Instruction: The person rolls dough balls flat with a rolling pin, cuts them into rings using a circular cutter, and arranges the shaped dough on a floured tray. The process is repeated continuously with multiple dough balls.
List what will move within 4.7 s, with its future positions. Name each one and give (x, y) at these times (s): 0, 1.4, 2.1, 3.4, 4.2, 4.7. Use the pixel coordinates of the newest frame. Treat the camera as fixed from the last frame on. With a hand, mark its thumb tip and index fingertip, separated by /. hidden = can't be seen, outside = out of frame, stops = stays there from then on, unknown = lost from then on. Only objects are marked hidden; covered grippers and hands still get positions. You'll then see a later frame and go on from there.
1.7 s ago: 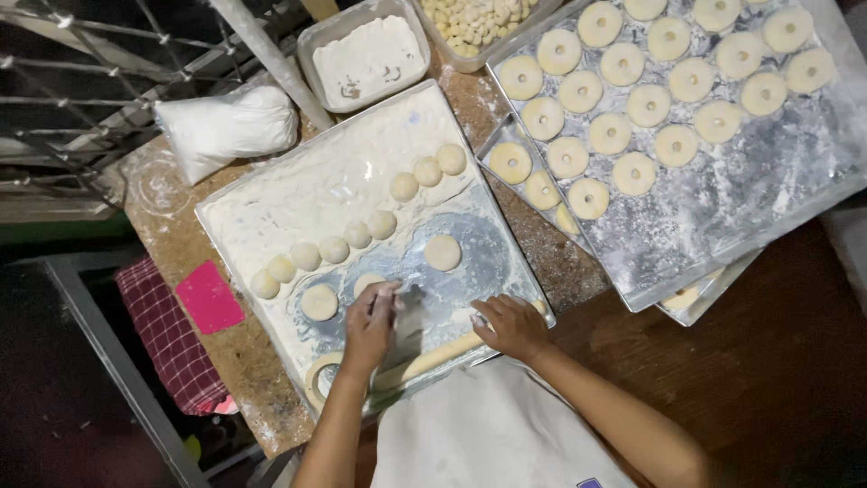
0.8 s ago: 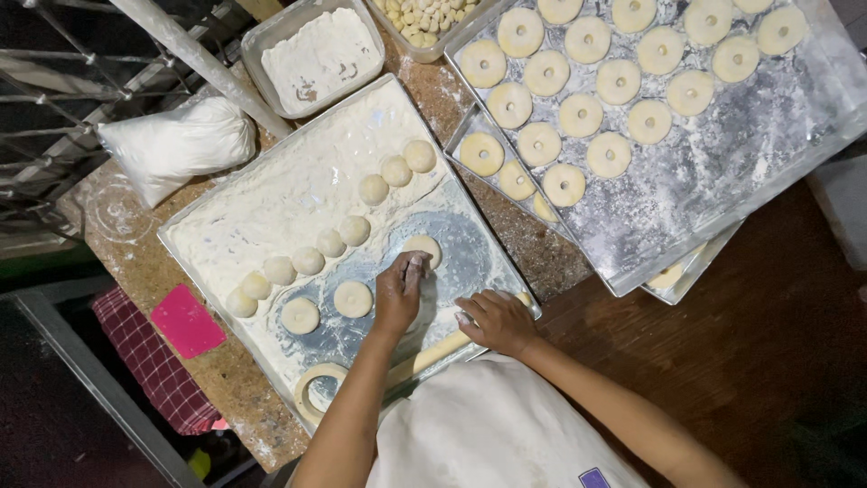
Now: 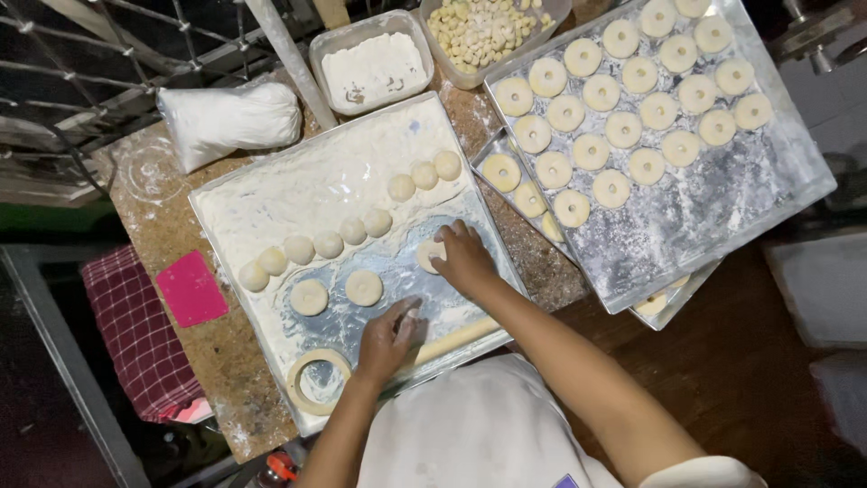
dough ring: (432, 255) (598, 239) hidden (590, 242) stops
dough ring: (363, 286) (399, 331) (591, 259) (626, 226) stops
dough ring: (309, 297) (309, 297) (309, 297) (308, 298) (297, 325) (285, 325)
small metal hole cutter: (410, 314) hidden (418, 332) stops
left hand: (412, 322)/(420, 306) (408, 342)/(387, 324) (616, 270)/(592, 233) (310, 312)/(295, 289) (300, 336)/(289, 316) (261, 339)/(270, 312)
right hand: (437, 268)/(441, 249) (607, 272)/(595, 238) (654, 221)/(605, 227) (487, 310)/(473, 278) (361, 314)/(351, 308) (348, 315)/(343, 311)

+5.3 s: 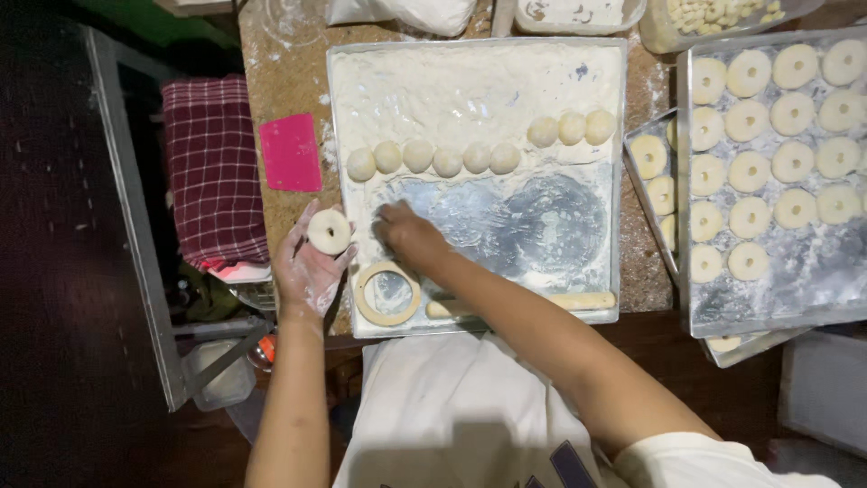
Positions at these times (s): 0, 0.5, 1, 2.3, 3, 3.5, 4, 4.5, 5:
dough ring: (329, 232) (423, 248) (579, 227) (805, 208) (795, 238) (788, 257) stops
round piece of dough: (543, 131) (543, 131) (543, 131) (543, 131) (508, 94) (504, 116) (467, 115) (451, 245) hidden
round piece of dough: (572, 129) (572, 129) (572, 129) (572, 129) (560, 112) (533, 120) (527, 137) (519, 227) (533, 225)
round piece of dough: (599, 126) (599, 126) (599, 126) (599, 126) (599, 126) (599, 126) (599, 126) (599, 126) (550, 121)
left hand: (301, 235)/(316, 209) (406, 246)/(418, 228) (592, 224)/(590, 197) (576, 249)/(556, 218) (518, 130)/(512, 92) (509, 138)/(515, 112) (472, 136)/(479, 110) (462, 273)/(471, 255) (452, 266)/(463, 242)
right hand: (388, 247)/(382, 240) outside (687, 178)/(644, 175) (795, 245)/(822, 208) (562, 144)/(559, 107) (521, 132)/(527, 115) (519, 158)/(524, 119) (525, 220)/(537, 180) (545, 143)/(555, 115)

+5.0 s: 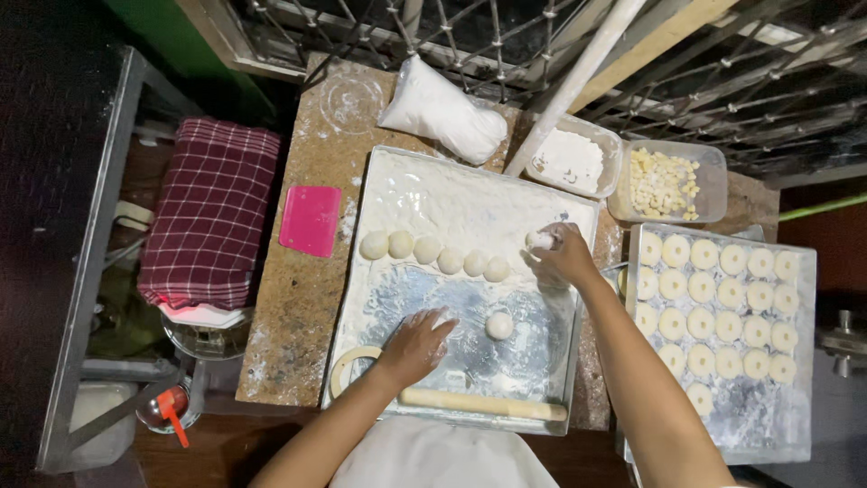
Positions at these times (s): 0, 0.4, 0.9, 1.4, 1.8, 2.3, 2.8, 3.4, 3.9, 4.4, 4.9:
round piece of dough: (499, 325) (499, 325) (499, 325) (499, 325) (499, 325) (499, 325) (513, 322) (514, 327) (517, 328) (524, 331) (538, 335)
round piece of dough: (539, 241) (502, 232) (495, 230) (528, 241) (540, 329) (473, 320) (484, 320) stops
left hand: (443, 350)/(456, 330) (442, 354)/(457, 334) (443, 353)/(456, 331) (442, 351)/(454, 327) (440, 352)/(456, 326) (444, 340)/(459, 318) (480, 346)/(499, 321) (431, 341)/(444, 316) (435, 338)/(449, 317) (441, 340)/(456, 317) (408, 383)/(400, 370)
right hand: (534, 259)/(544, 239) (502, 242)/(503, 227) (489, 243)/(493, 217) (527, 251)/(533, 237) (519, 356)/(535, 328) (479, 356)/(473, 318) (521, 359)/(520, 327) (524, 362)/(520, 329) (521, 357)/(520, 328) (526, 358)/(523, 329) (533, 430)/(534, 413)

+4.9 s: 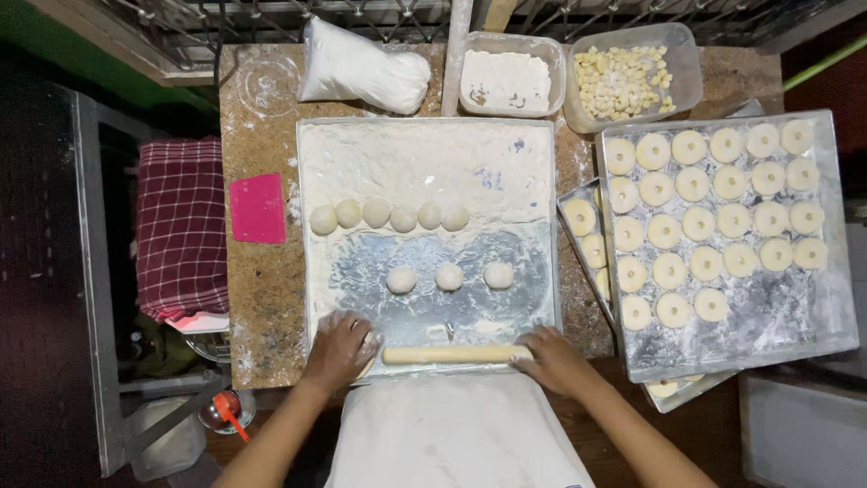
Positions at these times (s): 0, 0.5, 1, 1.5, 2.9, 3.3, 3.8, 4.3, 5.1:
wooden rolling pin: (465, 354) (462, 353) (455, 278) (457, 270) (462, 255) (463, 273) (456, 284) (458, 341) (458, 341)
left hand: (379, 349)/(371, 338) (415, 360)/(404, 366) (401, 266)/(392, 273) (426, 257)/(408, 223) (446, 233)/(413, 189) (443, 261)/(413, 215) (448, 297)/(418, 245) (403, 293)/(410, 261) (386, 284)/(384, 273)
right hand: (518, 371)/(520, 355) (518, 346)/(525, 348) (506, 262)/(514, 269) (493, 262)/(508, 234) (489, 223)/(526, 191) (489, 252)/(525, 216) (485, 295)/(518, 256) (468, 297)/(460, 264) (501, 292)/(496, 260)

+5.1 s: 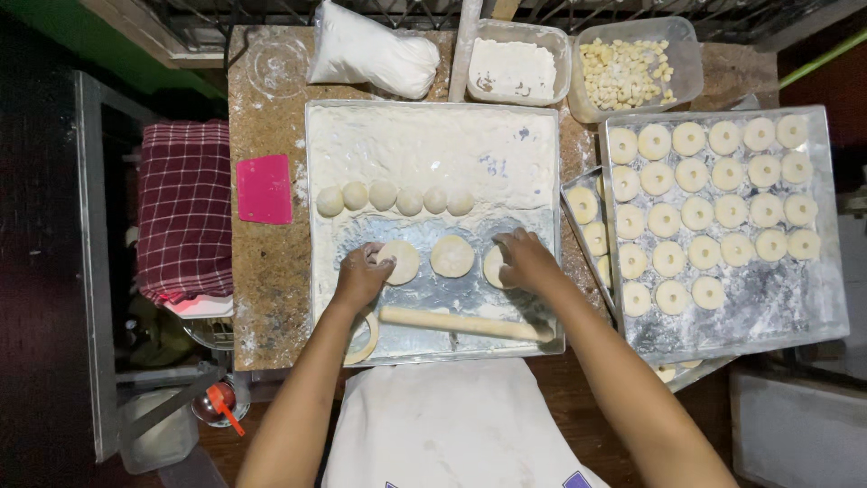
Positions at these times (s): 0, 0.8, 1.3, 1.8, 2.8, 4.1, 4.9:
wooden ring cutter: (349, 335) (349, 335) (349, 335) (349, 335) (350, 300) (389, 251) (392, 262)
wooden rolling pin: (465, 325) (472, 317) (464, 262) (459, 260) (463, 351) (470, 342) (470, 342)
left hand: (391, 269)/(388, 259) (412, 331)/(425, 314) (425, 291)/(412, 252) (437, 302)/(412, 247) (389, 326)/(345, 274) (417, 281)/(373, 238) (416, 290)/(376, 252)
right hand: (504, 278)/(499, 247) (518, 274)/(517, 255) (503, 293)/(528, 259) (489, 302)/(526, 261) (500, 359)/(503, 344) (501, 349)/(512, 330) (503, 355)/(511, 332)

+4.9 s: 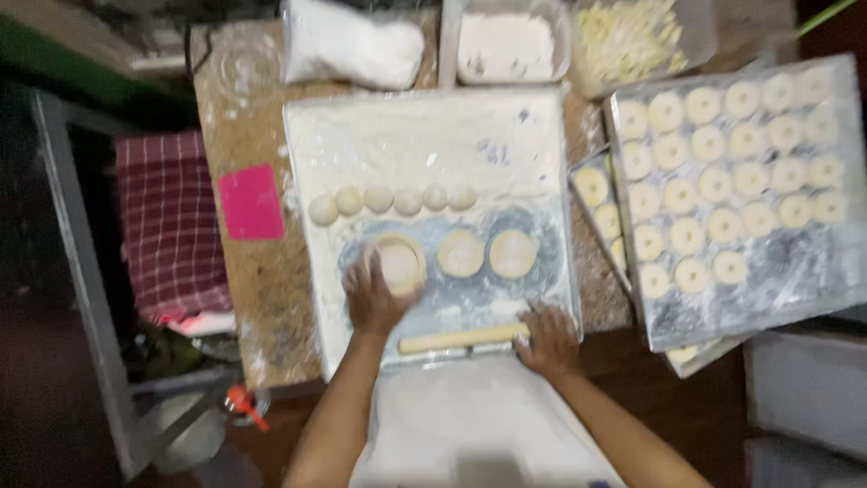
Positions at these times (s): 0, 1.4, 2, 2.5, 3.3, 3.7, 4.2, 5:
wooden ring cutter: (394, 264) (388, 252) (379, 271) (386, 250) (464, 258) (457, 249) (458, 281) (444, 270)
round piece of dough: (397, 263) (392, 252) (371, 266) (378, 242) (396, 245) stops
round piece of dough: (461, 252) (461, 252) (461, 252) (461, 252) (460, 262) (450, 253) (458, 293) (435, 268)
left hand: (422, 290)/(376, 256) (419, 283)/(365, 250) (414, 301)/(357, 273) (421, 281)/(362, 253) (483, 303)/(464, 257) (480, 284)/(447, 243) (472, 320)/(457, 277) (466, 305)/(438, 267)
right hand: (518, 346)/(524, 321) (509, 345)/(526, 321) (514, 348)/(524, 322) (519, 342)/(532, 321) (511, 350)/(525, 332) (514, 352)/(528, 330) (509, 360)/(518, 347) (505, 361)/(522, 328)

